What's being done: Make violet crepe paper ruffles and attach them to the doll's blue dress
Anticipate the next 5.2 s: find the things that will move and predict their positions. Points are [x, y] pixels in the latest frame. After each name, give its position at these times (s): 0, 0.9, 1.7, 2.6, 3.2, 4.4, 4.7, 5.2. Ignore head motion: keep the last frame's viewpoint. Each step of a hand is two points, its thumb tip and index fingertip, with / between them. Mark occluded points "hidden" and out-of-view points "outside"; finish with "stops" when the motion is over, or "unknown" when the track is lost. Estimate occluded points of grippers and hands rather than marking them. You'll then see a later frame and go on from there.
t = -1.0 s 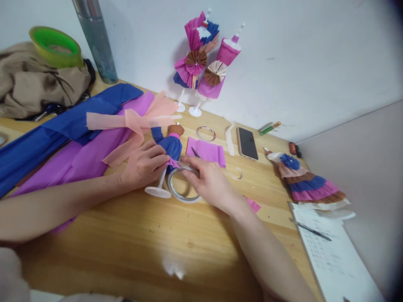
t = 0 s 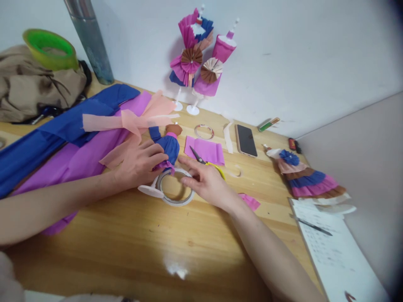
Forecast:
scissors with red and yellow handles: [205, 164] [205, 164] [205, 167] [220, 173] [194, 171] [199, 178] [199, 171] [199, 174]
left hand: [165, 160]/[166, 160] [158, 157]/[165, 159] [161, 158]/[166, 161] [159, 158]/[165, 160] [160, 157]/[165, 159] [155, 157]/[162, 157] [157, 157]/[163, 157] [158, 161]/[167, 148]
right hand: [182, 178]/[176, 160] [181, 186]/[173, 174] [209, 176]/[206, 164] [216, 187]/[212, 171] [199, 179]/[189, 164] [203, 182]/[197, 174] [206, 173]/[201, 169] [207, 179]/[200, 172]

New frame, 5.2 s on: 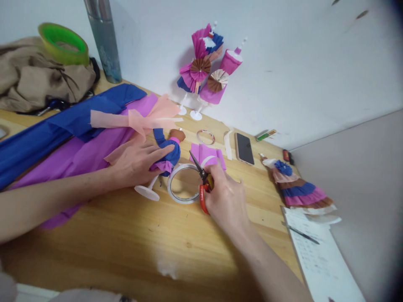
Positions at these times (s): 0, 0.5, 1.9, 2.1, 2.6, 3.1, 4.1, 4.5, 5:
white double-sided tape roll: [185, 184] [185, 184] [193, 195] [192, 197] [192, 198] [193, 197] [193, 200] [192, 204] [199, 229]
scissors with red and yellow handles: [204, 177] [208, 182] [220, 194] [209, 185] [199, 185] [195, 184] [197, 186] [196, 185] [203, 181]
long white tape backing strip: [208, 159] [208, 159] [217, 154] [221, 160] [222, 160] [223, 162] [225, 167] [222, 171] [243, 229]
left hand: [162, 162]/[173, 149] [179, 239]/[184, 222] [193, 204]/[197, 225] [193, 204]/[193, 229] [194, 206]/[194, 232] [194, 205]/[195, 232] [194, 208]/[195, 232] [191, 220]/[194, 234] [190, 237]/[190, 231]
right hand: [209, 183]/[203, 175] [211, 186]/[205, 178] [217, 197]/[210, 183] [204, 187]/[198, 177] [194, 183]/[190, 175] [190, 183]/[187, 177] [186, 187]/[191, 187] [187, 186]/[190, 185] [190, 185]/[194, 173]

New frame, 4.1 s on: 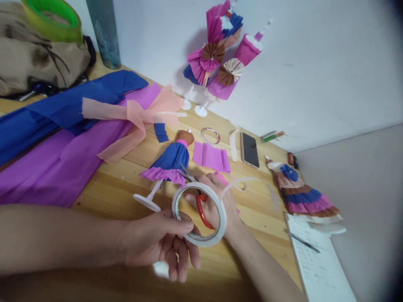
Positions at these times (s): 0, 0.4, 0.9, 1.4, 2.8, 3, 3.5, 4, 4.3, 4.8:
white double-sided tape roll: [199, 214] [197, 217] [202, 242] hidden [197, 240] stops
scissors with red and yellow handles: [199, 190] [198, 188] [207, 185] [243, 177] [309, 202] [311, 205] [299, 196] [307, 192] [268, 191] [262, 199]
pink crepe paper ruffle scrap: [222, 180] [222, 180] hidden hidden [248, 229] [239, 233] [247, 226] [235, 218] [239, 224] [234, 226]
long white tape backing strip: [244, 179] [240, 184] [259, 253] [245, 239] stops
left hand: [197, 219]/[198, 246] [193, 232]/[196, 248] [190, 248]/[190, 240] unknown
right hand: [187, 190]/[193, 189] [188, 189]/[192, 187] [192, 189]/[196, 174] [234, 174]/[234, 164] [342, 199]/[276, 184] [344, 202]/[284, 191] [331, 190]/[282, 182] [286, 185]/[284, 178] [253, 199]/[246, 187] [236, 211]/[242, 193]

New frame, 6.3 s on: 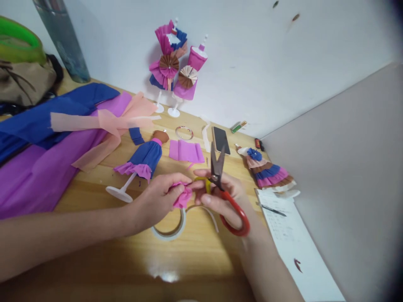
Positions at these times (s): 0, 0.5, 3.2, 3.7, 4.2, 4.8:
scissors with red and yellow handles: [216, 184] [214, 182] [201, 183] stops
short curled tape backing strip: hidden hidden [217, 170] [207, 162] [224, 194] [225, 222]
right hand: [197, 197]/[193, 177] [204, 184]/[198, 171] [198, 213]/[198, 221] [207, 163]/[213, 168] [221, 182]/[222, 191] [211, 195]/[217, 205]

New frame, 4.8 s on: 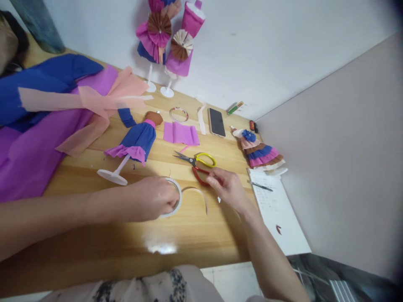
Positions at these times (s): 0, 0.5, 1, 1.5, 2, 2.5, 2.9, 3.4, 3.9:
white double-sided tape roll: [164, 197] [164, 197] [164, 197] [164, 197] [164, 197] [164, 197] [164, 197] [171, 193] [182, 164]
short curled tape backing strip: [219, 198] [200, 212] [247, 163] [202, 196] [183, 168] [185, 163] [215, 166] [227, 172] hidden
long white tape backing strip: [198, 191] [198, 191] [198, 191] [198, 191] [198, 191] [198, 191] [198, 191] [198, 191] [203, 154]
left hand: [168, 203]/[165, 213] [185, 195]/[196, 189] [190, 161]/[195, 151] [196, 191]/[196, 198] [182, 165]/[179, 181] [177, 169]/[177, 177] [173, 189]/[168, 194] [170, 214]/[173, 213] [179, 184]/[182, 185]
right hand: [206, 174]/[212, 184] [187, 193]/[190, 184] [239, 138]/[240, 150] [190, 146]/[195, 162] [186, 157]/[177, 154] [185, 149]/[182, 152] [215, 139]/[210, 145] [223, 154]/[229, 173] [203, 168]/[202, 161]

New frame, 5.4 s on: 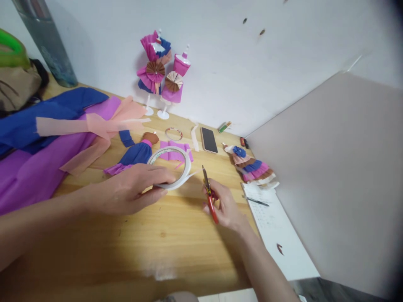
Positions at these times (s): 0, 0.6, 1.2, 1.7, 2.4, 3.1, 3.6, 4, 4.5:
white double-sided tape roll: [169, 168] [169, 173] [165, 174] [158, 194] [156, 191] [156, 191] [156, 191] [156, 191] hidden
scissors with red and yellow handles: [209, 192] [201, 187] [203, 190] [199, 185] [199, 181] stops
pink crepe paper ruffle scrap: hidden hidden hidden hidden hidden hidden [190, 197] [185, 192] [180, 186]
long white tape backing strip: [194, 174] [193, 173] [180, 209] [180, 209] [183, 187] [182, 205] [180, 212] [159, 181] [135, 170]
left hand: [164, 187]/[171, 191] [170, 188]/[167, 198] [162, 194]/[164, 200] [149, 218]/[158, 219] [152, 206]/[159, 211] [166, 218]/[171, 219] [173, 198]/[177, 208] [171, 186]/[171, 183] [177, 192]/[179, 194]
right hand: [201, 203]/[206, 198] [199, 194]/[204, 191] [199, 191]/[204, 196] [210, 197]/[205, 189] [184, 201]/[175, 188] [193, 197]/[187, 192] [179, 196]/[184, 203] [174, 176]/[169, 167] [171, 196]/[173, 177]

